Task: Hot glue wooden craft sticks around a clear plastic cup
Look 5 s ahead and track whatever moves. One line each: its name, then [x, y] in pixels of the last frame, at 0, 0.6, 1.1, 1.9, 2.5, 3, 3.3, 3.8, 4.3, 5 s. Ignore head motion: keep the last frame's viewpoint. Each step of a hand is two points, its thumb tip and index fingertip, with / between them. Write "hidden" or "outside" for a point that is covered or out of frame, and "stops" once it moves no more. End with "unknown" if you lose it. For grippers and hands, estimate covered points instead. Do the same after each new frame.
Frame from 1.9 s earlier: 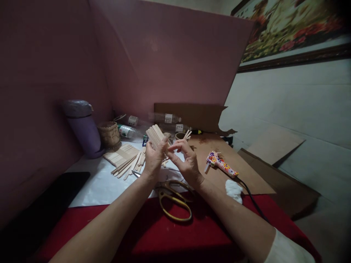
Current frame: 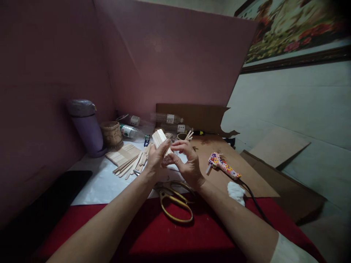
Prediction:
clear plastic cup covered with craft sticks: [163, 145] [160, 142] [160, 142] [146, 131] [146, 134] [150, 136] [152, 136] [152, 138] [158, 138] [160, 142]
floral hot glue gun: [221, 164] [221, 164] [221, 164] [221, 164] [221, 164] [221, 164] [221, 164] [221, 164] [219, 158] [226, 148]
single wooden craft stick: hidden hidden hidden [165, 159] [164, 156] [169, 152] [172, 160] [169, 163] [171, 165] hidden
left hand: [172, 139]/[168, 140] [171, 139]/[163, 140] [172, 139]/[165, 140] [157, 130]/[152, 130] [152, 132]/[148, 132] [154, 133]/[153, 134] [156, 136]/[156, 136] [160, 138]/[156, 137] [159, 133]/[161, 138] [158, 137]/[164, 143]
right hand: [171, 154]/[171, 151] [170, 154]/[171, 149] [170, 154]/[171, 148] [176, 146]/[176, 143] [165, 160]/[164, 156] [171, 155]/[169, 156] [171, 157]/[171, 159] [172, 160]/[167, 160] [214, 153]/[211, 155] [226, 154]/[224, 154]

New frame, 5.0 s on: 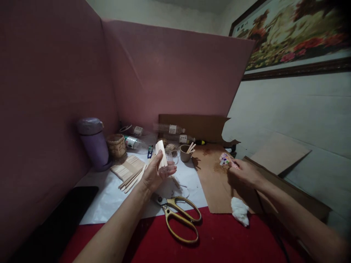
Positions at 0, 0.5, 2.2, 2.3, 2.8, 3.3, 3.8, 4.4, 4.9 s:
clear plastic cup covered with craft sticks: [164, 156] [169, 158] hidden [173, 162] stops
floral hot glue gun: [228, 161] [230, 161] [195, 169] [195, 169] [196, 167] [196, 165] [198, 163] [198, 160] [198, 158]
right hand: [229, 168]/[227, 167] [226, 174]/[239, 182] [192, 179]/[203, 192] [192, 178]/[203, 191] [193, 176]/[202, 188] [193, 174]/[203, 188] [194, 172]/[202, 184] [193, 169]/[202, 181] [194, 168]/[202, 179]

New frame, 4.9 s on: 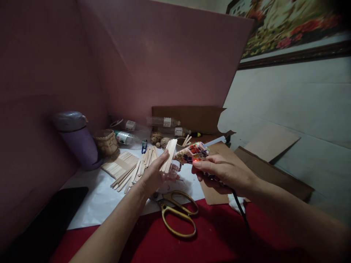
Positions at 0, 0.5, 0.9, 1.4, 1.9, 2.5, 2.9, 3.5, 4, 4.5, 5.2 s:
clear plastic cup covered with craft sticks: [170, 158] [170, 158] [171, 158] [171, 159] [171, 159] [172, 159] [170, 158] [167, 155] [159, 149] [140, 140] [146, 143]
floral hot glue gun: [194, 152] [195, 150] [196, 149] [196, 147] [197, 146] [198, 145] [201, 144] [217, 144] [212, 159] [214, 161] [216, 165]
single wooden craft stick: hidden hidden hidden hidden hidden hidden hidden hidden hidden [170, 173] [172, 155]
left hand: [169, 152]/[179, 157] [169, 152]/[178, 156] [169, 152]/[177, 155] [169, 152]/[178, 155] [170, 152]/[177, 153] [171, 152]/[177, 155] [169, 151]/[176, 157] [165, 150]/[173, 153] [155, 143]/[165, 151] [134, 137]/[147, 141] [144, 140]/[152, 144]
right hand: [190, 162]/[199, 174] [191, 159]/[200, 172] [191, 157]/[199, 171] [192, 156]/[199, 169] [193, 154]/[201, 168] [194, 152]/[200, 166] [198, 153]/[198, 164] [211, 151]/[214, 154] [210, 160]/[211, 155] [198, 162]/[196, 166] [170, 152]/[171, 154]

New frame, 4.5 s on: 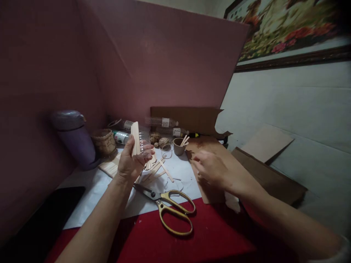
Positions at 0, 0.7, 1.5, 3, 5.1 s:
clear plastic cup covered with craft sticks: [138, 140] [144, 143] [160, 152] [161, 153] [159, 149]
single wooden craft stick: [167, 172] [170, 155] [169, 150] [167, 151] [161, 148]
left hand: [132, 136]/[145, 141] [142, 140]/[150, 144] [159, 148]/[168, 150] [166, 151]/[169, 152] [166, 153]/[163, 151]
right hand: [195, 162]/[193, 166] [168, 152]/[168, 154] [169, 143]/[171, 142] [168, 144]/[171, 148] [171, 146]/[167, 146]

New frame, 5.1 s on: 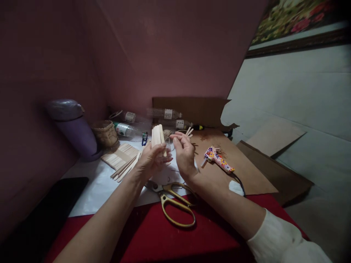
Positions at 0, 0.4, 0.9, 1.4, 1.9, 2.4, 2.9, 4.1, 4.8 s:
clear plastic cup covered with craft sticks: [160, 141] [155, 139] [155, 140] [154, 139] [151, 139] [151, 137] [149, 137] [161, 143] [163, 144]
single wooden craft stick: [163, 140] [158, 137] [158, 139] [157, 137] [154, 137] [155, 134] [152, 134] [167, 144] [169, 146]
left hand: [168, 145]/[165, 143] [163, 140]/[160, 141] [162, 138]/[161, 138] [160, 137]/[161, 138] [159, 136]/[157, 138] [160, 137]/[156, 136] [155, 135]/[152, 137] [170, 143]/[163, 137] [171, 145]/[165, 138]
right hand: [174, 138]/[169, 138] [168, 150]/[159, 145] [167, 152]/[158, 147] [166, 152]/[160, 148] [165, 154]/[159, 150] [162, 146]/[167, 138] [164, 151]/[162, 144] [167, 136]/[166, 142] [170, 136]/[167, 144]

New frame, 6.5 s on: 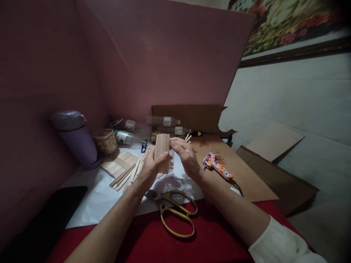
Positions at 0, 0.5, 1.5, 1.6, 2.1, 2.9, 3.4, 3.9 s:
clear plastic cup covered with craft sticks: [163, 152] [163, 153] [163, 151] [160, 150] [151, 151] [150, 150] [150, 146] [172, 159]
single wooden craft stick: [168, 153] [169, 155] [167, 152] [164, 150] [154, 148] [153, 146] [155, 144] hidden
left hand: [168, 151]/[166, 148] [170, 154]/[167, 147] [170, 152]/[168, 148] [167, 150]/[168, 148] [155, 145]/[158, 146] [152, 144]/[155, 146] [154, 143]/[152, 144] [179, 164]/[170, 152]
right hand: [170, 141]/[165, 151] [165, 147]/[170, 156] [165, 143]/[166, 153] [168, 142]/[164, 148] [163, 160]/[157, 159] [163, 161]/[155, 157] [165, 159]/[158, 156] [204, 129]/[195, 130]

